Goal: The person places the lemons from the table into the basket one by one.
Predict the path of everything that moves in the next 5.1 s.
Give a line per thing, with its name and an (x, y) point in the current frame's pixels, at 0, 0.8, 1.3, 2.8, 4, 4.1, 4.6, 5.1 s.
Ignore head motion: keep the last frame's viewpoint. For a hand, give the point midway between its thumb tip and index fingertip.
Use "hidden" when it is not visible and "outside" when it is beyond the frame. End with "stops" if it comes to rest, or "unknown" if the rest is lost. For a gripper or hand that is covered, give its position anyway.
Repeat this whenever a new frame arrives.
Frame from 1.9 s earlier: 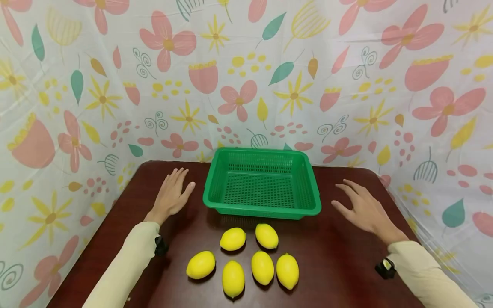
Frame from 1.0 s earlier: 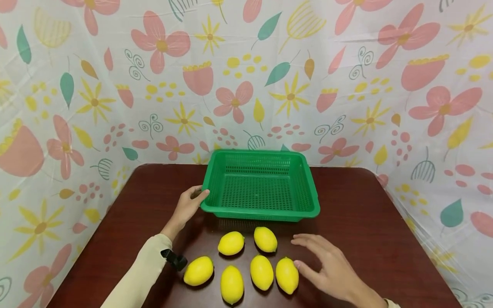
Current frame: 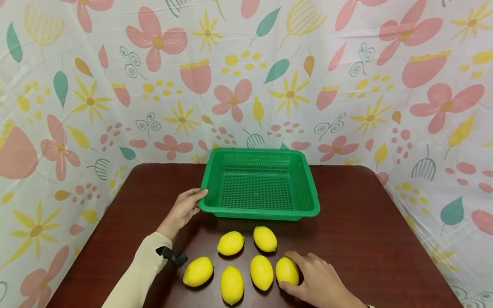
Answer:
yellow lemon: (287, 273) (303, 249) (298, 203) (278, 175) stops
right hand: (289, 270) (304, 245) (300, 202) (281, 174) (278, 176) (277, 188) (268, 242) (265, 271)

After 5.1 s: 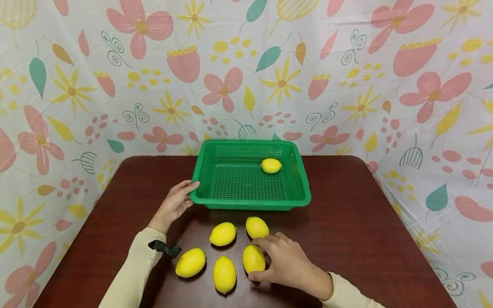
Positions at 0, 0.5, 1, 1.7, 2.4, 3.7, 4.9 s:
yellow lemon: (253, 261) (254, 260) (256, 262) (274, 219) (262, 169) (251, 166) (254, 167)
right hand: (258, 261) (255, 261) (258, 262) (275, 218) (265, 168) (255, 167) (258, 200)

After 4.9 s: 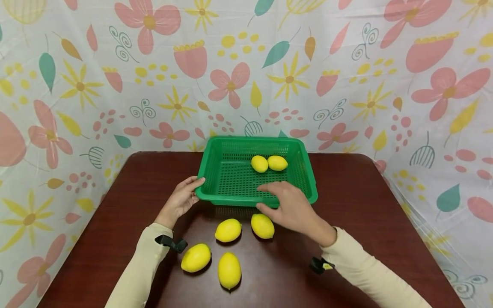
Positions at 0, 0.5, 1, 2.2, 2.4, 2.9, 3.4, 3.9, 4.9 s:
yellow lemon: (263, 226) (263, 226) (262, 225) (262, 228) (262, 218) (256, 190) (244, 160) (243, 157) (240, 161)
right hand: (265, 198) (266, 225) (265, 225) (265, 227) (264, 219) (260, 190) (249, 159) (247, 157) (245, 163)

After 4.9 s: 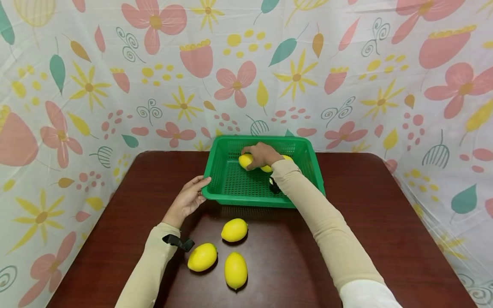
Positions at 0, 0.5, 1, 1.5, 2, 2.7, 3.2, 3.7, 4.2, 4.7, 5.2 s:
yellow lemon: (236, 270) (236, 270) (236, 270) (236, 270) (236, 270) (233, 269) (236, 268) (240, 265) (249, 232) (251, 198) (245, 171)
right hand: (251, 162) (252, 153) (257, 177) (250, 228) (237, 265) (235, 267) (236, 267) (238, 266) (247, 231) (251, 198) (247, 171)

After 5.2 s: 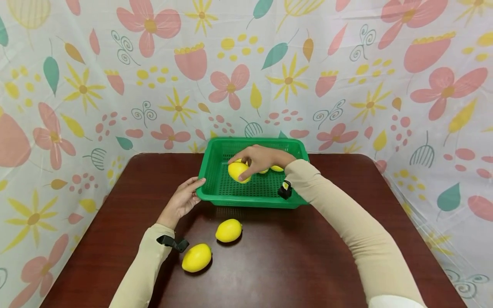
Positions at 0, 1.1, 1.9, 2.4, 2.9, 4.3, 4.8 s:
right hand: (241, 171) (235, 169) (234, 166) (237, 172) (232, 208) (231, 231) (233, 233)

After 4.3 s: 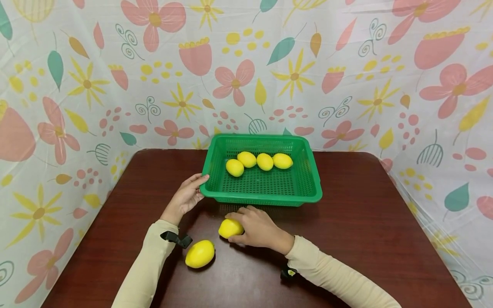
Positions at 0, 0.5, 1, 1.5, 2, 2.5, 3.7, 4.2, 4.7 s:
yellow lemon: (231, 228) (233, 229) (240, 225) (253, 203) (259, 181) (258, 166) (255, 171) stops
right hand: (235, 229) (237, 230) (244, 226) (257, 204) (263, 182) (262, 167) (260, 171) (259, 164) (251, 178)

